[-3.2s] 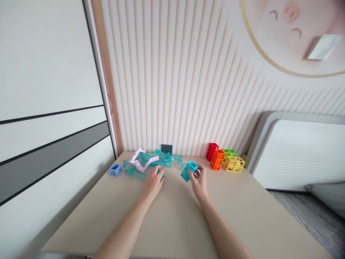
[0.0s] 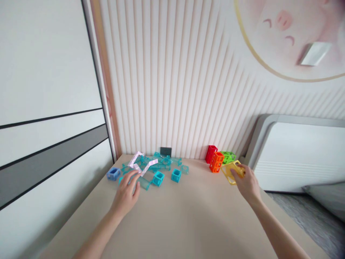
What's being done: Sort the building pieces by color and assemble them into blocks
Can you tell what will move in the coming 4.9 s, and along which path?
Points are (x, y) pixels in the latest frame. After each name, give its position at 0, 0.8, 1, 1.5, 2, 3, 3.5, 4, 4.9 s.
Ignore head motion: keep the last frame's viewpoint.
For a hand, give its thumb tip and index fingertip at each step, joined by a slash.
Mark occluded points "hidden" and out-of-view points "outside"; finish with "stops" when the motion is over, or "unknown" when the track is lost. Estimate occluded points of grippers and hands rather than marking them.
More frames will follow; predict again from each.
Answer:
yellow cube block: (229, 171) (163, 173) (163, 175) (146, 168) (156, 170) (159, 172) (167, 184) (141, 178) hidden
yellow cube block: hidden (164, 187) (161, 187) (151, 179) (159, 186) (162, 190) (163, 201) (167, 195) (165, 193)
yellow cube block: hidden (171, 186) (171, 189) (175, 191) (167, 184) (170, 178) stops
yellow cube block: (237, 170) (173, 173) (176, 172) (172, 178) (176, 185) (181, 178) stops
left hand: (139, 181)/(144, 172) (159, 175)/(160, 165) (157, 176)/(160, 166) (141, 170)/(138, 161) (153, 173)/(152, 162) (158, 175)/(155, 163) (167, 187)/(170, 172) (142, 168)/(141, 166) (144, 173)/(145, 172)
right hand: (230, 166)/(235, 163) (174, 177)/(173, 171) (178, 175)/(177, 170) (174, 183)/(173, 171) (172, 184)/(171, 175) (179, 177)/(179, 171) (169, 187)/(167, 176) (166, 196)/(163, 187) (212, 165)/(224, 162)

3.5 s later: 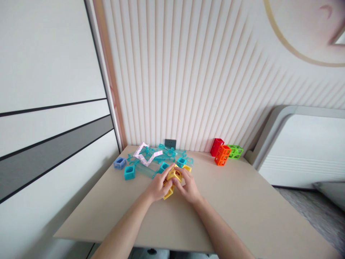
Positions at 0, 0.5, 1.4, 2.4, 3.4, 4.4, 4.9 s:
yellow cube block: (172, 176) (147, 169) hidden (139, 176) stops
yellow cube block: (168, 192) (171, 186) (170, 184) stops
orange cube block: (225, 150) (225, 150) (225, 150) (175, 165) (143, 168) (121, 182) (121, 182)
orange cube block: (223, 155) (223, 155) (223, 156) (184, 163) (189, 163) (182, 175) (164, 169)
orange cube block: (220, 161) (220, 161) (222, 162) (193, 162) (194, 168) (189, 165) (187, 164)
left hand: (172, 179)/(175, 164) (147, 159)/(146, 158) (149, 165)/(150, 164) (171, 177)/(167, 160) (148, 169)/(143, 159) (164, 183)/(165, 166) (165, 173)/(165, 162)
right hand: (174, 178)/(172, 168) (170, 187)/(167, 178) (217, 159)/(231, 157) (192, 168)/(187, 161) (188, 169)/(192, 161) (180, 183)/(183, 171) (183, 169)/(186, 163)

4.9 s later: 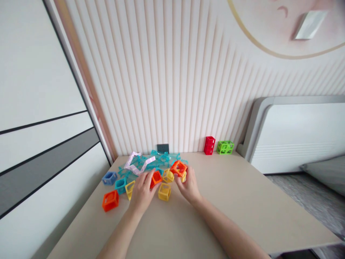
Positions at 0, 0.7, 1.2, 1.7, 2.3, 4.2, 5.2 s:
orange cube block: (155, 178) (145, 178) (140, 181) stops
orange cube block: (178, 168) (165, 163) (166, 167) stops
green cube block: (230, 147) (230, 147) (227, 144) (226, 146) (221, 149) (174, 150) (171, 152)
green cube block: (222, 147) (222, 147) (217, 145) (220, 148) (214, 150) (152, 170) (152, 171)
left hand: (158, 181)/(157, 169) (147, 180)/(144, 172) (150, 181)/(147, 173) (161, 190)/(164, 187) (164, 188)/(167, 184) (148, 168)/(148, 163) (149, 168)/(149, 164)
right hand: (176, 173)/(178, 167) (164, 161)/(168, 154) (219, 145)/(219, 141) (227, 149)/(225, 145) (223, 144)/(223, 145) (176, 147)/(175, 145) (176, 153)/(172, 150)

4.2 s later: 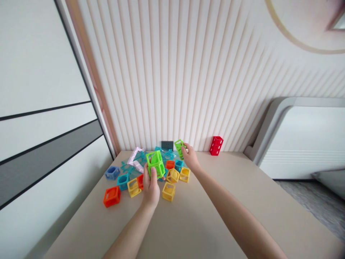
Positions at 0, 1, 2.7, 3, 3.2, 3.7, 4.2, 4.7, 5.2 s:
green cube block: (158, 170) (158, 170) (158, 175) (132, 161) (121, 145) (129, 151) (130, 152) (129, 155) (129, 155)
green cube block: (154, 159) (155, 159) (160, 155) (165, 154) (166, 160) (168, 165) stops
red cube block: (218, 140) (218, 140) (218, 140) (218, 140) (218, 140) (218, 140) (218, 140) (219, 140) (177, 159)
red cube block: (216, 146) (216, 146) (216, 146) (216, 146) (216, 146) (216, 146) (216, 146) (217, 146) (184, 164)
red cube block: (215, 152) (215, 152) (215, 152) (215, 152) (215, 152) (215, 152) (215, 152) (214, 151) (192, 169)
left hand: (153, 167)/(153, 160) (155, 166)/(154, 161) (158, 168)/(159, 161) (132, 155)/(134, 154) (123, 142)/(122, 142) (130, 151)/(129, 151) (133, 154)/(131, 154) (128, 145)/(129, 142) (175, 172)/(165, 153)
right hand: (182, 146)/(180, 143) (181, 151)/(177, 148) (161, 149)/(159, 147) (166, 155)/(167, 147) (166, 163)/(166, 154) (170, 168)/(168, 159) (213, 155)/(212, 151) (210, 151)/(211, 148) (189, 174)/(185, 167)

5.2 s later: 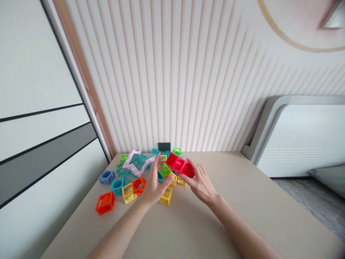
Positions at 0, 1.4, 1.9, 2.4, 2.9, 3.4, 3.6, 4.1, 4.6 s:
red cube block: (172, 161) (175, 199) (179, 204) (177, 208) (175, 210) (171, 205) (173, 208) (146, 206) (147, 204)
red cube block: (180, 166) (187, 184) (182, 191) (180, 189) (178, 190) (175, 185) (174, 185) (196, 163) (186, 161)
red cube block: (188, 171) (190, 170) (184, 177) (188, 156) (173, 158) stops
left hand: (171, 175)/(161, 155) (181, 209)/(181, 185) (183, 214)/(185, 194) (183, 218)/(182, 191) (181, 219)/(182, 192) (175, 209)/(176, 188) (177, 211)/(178, 194) (146, 208)/(146, 194) (146, 205)/(147, 190)
right hand: (186, 176)/(182, 169) (194, 176)/(190, 166) (187, 185)/(187, 173) (186, 164)/(190, 157) (175, 163)/(177, 156) (182, 189)/(179, 175) (179, 190)/(175, 177) (194, 162)/(196, 157) (188, 165)/(189, 156)

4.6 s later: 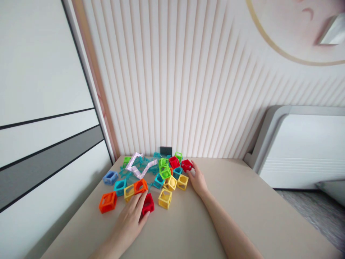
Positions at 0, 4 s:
right hand: (188, 170)/(190, 161) (162, 202)/(168, 208)

